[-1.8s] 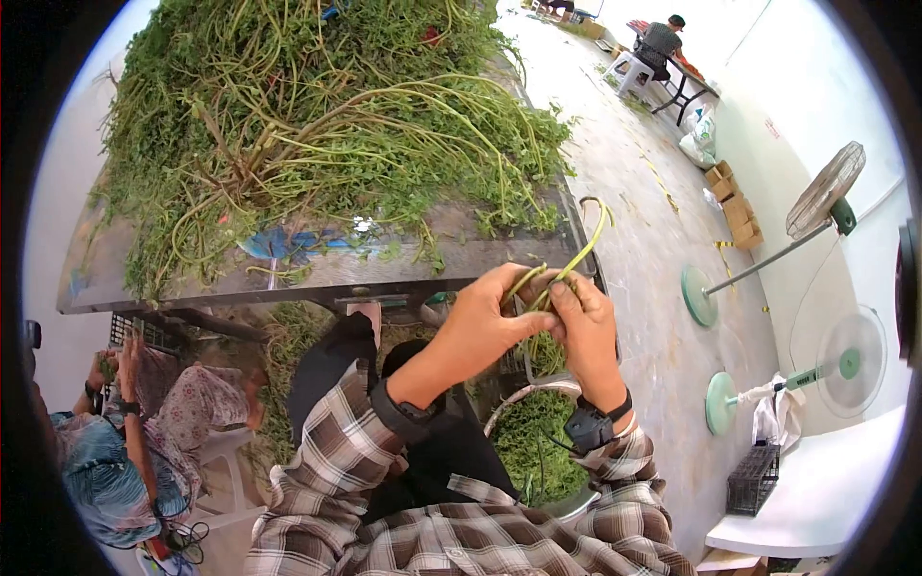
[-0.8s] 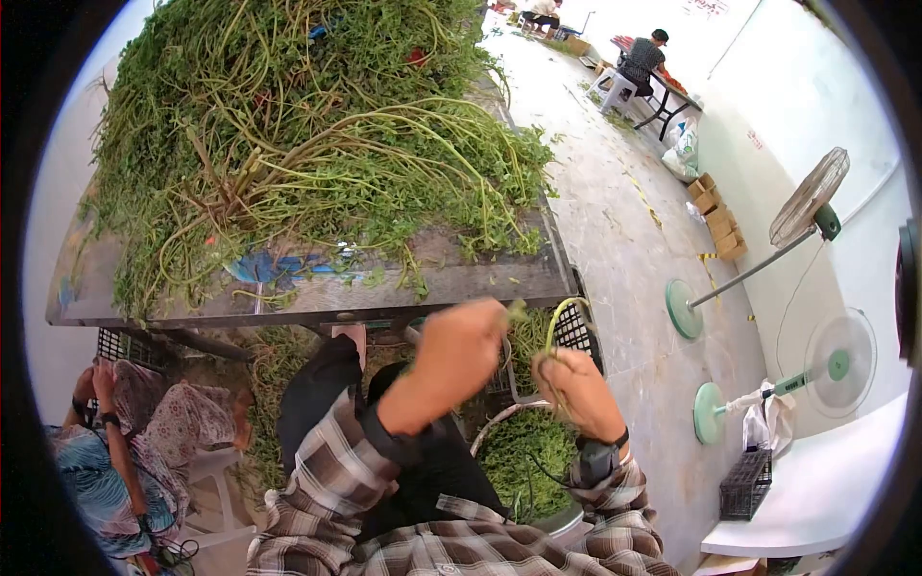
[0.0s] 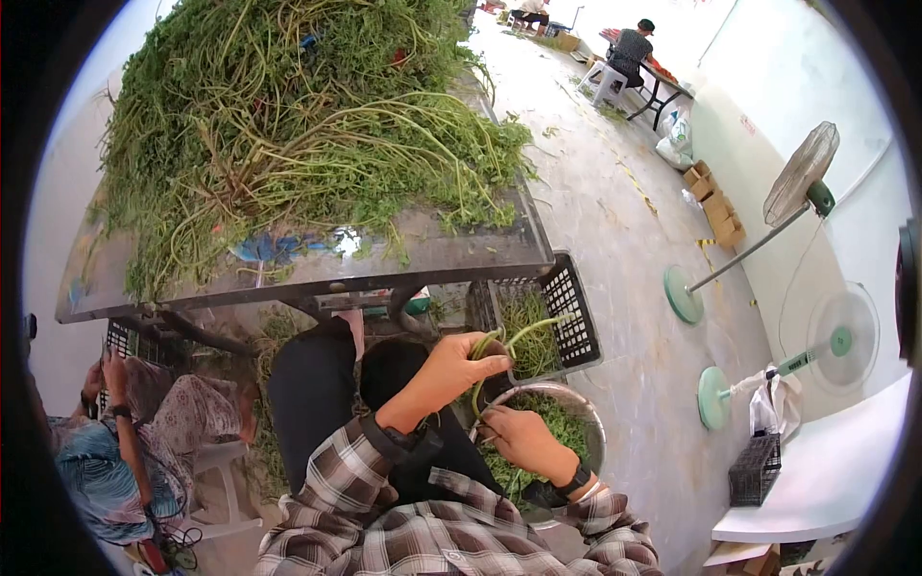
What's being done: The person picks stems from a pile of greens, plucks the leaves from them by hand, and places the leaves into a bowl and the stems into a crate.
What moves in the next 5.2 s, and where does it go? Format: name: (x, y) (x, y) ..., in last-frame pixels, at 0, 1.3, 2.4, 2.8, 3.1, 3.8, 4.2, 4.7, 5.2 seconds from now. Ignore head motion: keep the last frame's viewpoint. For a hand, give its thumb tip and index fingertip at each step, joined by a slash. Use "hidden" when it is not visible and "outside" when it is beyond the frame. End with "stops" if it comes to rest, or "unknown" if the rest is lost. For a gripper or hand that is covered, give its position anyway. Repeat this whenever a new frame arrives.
long bare green stem: (516, 337) (587, 388) (546, 374) hidden hidden hidden hidden hidden hidden
bunch of short stem pieces: (483, 347) (470, 382) (543, 377) hidden hidden hidden hidden hidden hidden
left hand: (507, 360)/(506, 359) (482, 376)/(499, 382) (510, 404)/(521, 376) (476, 411)/(479, 370) (488, 390)/(489, 355) (502, 270)/(511, 221) (499, 268)/(515, 222) (494, 278)/(473, 217) unknown
right hand: (487, 432)/(491, 428) (598, 429)/(596, 432) (533, 397)/(532, 388) (605, 349)/(618, 328) (596, 411)/(599, 400) (574, 378)/(567, 375) (557, 330)/(551, 329) (511, 341)/(508, 333) (502, 340)/(500, 333)

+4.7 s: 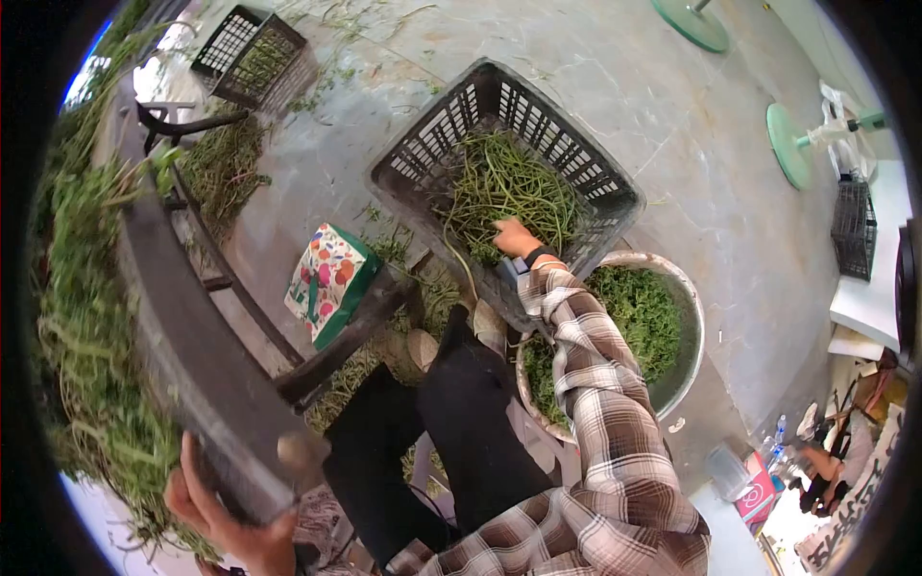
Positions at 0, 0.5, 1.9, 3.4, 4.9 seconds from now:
right hand: (497, 238)/(489, 223) (488, 237)/(480, 227) (602, 308)/(592, 304) (568, 288)/(567, 285) (570, 275)/(566, 279)

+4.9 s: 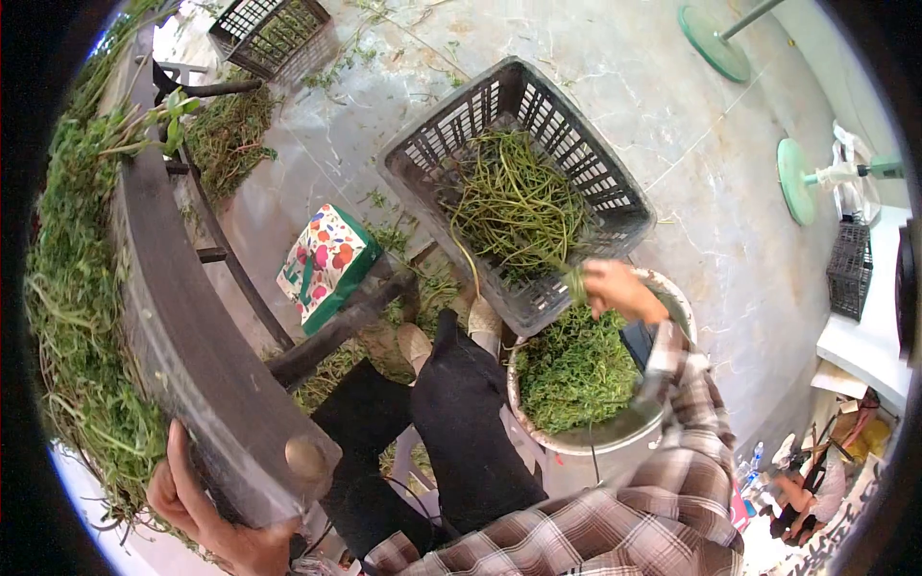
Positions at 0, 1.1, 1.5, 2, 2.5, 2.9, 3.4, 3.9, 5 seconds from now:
small handful of green leaves: hidden (513, 226) (621, 280) hidden hidden hidden hidden hidden hidden
left hand: (302, 495)/(160, 429) (276, 467)/(168, 434) (280, 489)/(166, 425) (265, 461)/(180, 432) (267, 467)/(176, 430) (290, 500)/(167, 467) outside outside (156, 537)/(148, 526)
right hand: (579, 284)/(575, 288) (513, 216)/(509, 203) (638, 275)/(626, 270) (593, 392)/(585, 366) (608, 390)/(601, 377) (606, 383)/(609, 372) outside (174, 506)/(199, 495) (175, 521)/(207, 519)

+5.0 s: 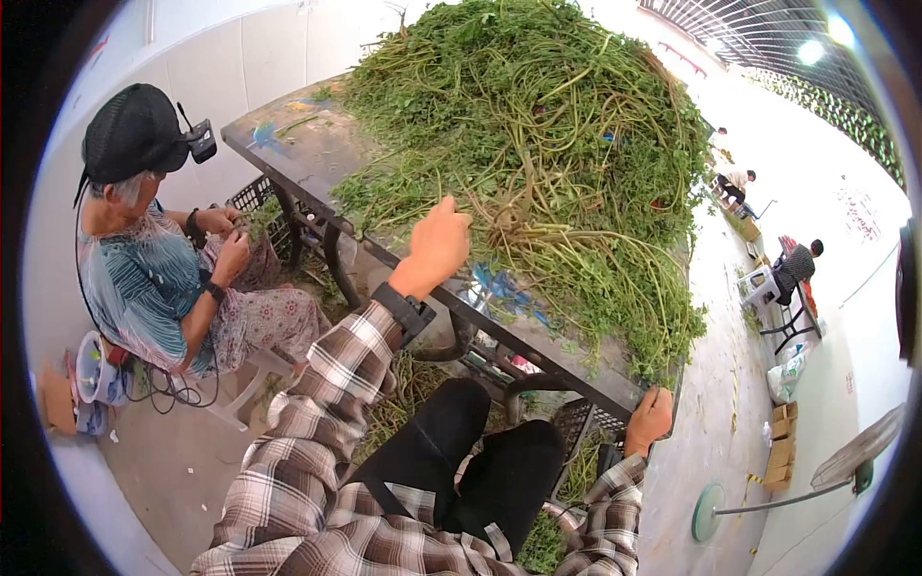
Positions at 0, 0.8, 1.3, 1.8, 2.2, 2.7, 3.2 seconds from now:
branching plant with brown base: (519, 228) (523, 218) (522, 212) (529, 212) (528, 209) (518, 195) (517, 200)
long leafy green stem: hidden (498, 283) (504, 256) (514, 284) (510, 287) (557, 273) (633, 263)
left hand: (464, 233)/(466, 222) (503, 226)/(509, 232) (500, 224)/(505, 217) (507, 233)/(519, 225) (511, 227)/(513, 221) (495, 203)/(497, 200) (489, 211)/(496, 207)
right hand: (655, 386)/(652, 399) (505, 267)/(498, 259) (509, 266)/(505, 265) (541, 252)/(537, 243) (519, 253)/(522, 258) (623, 246)/(609, 245) (769, 275)/(758, 266)

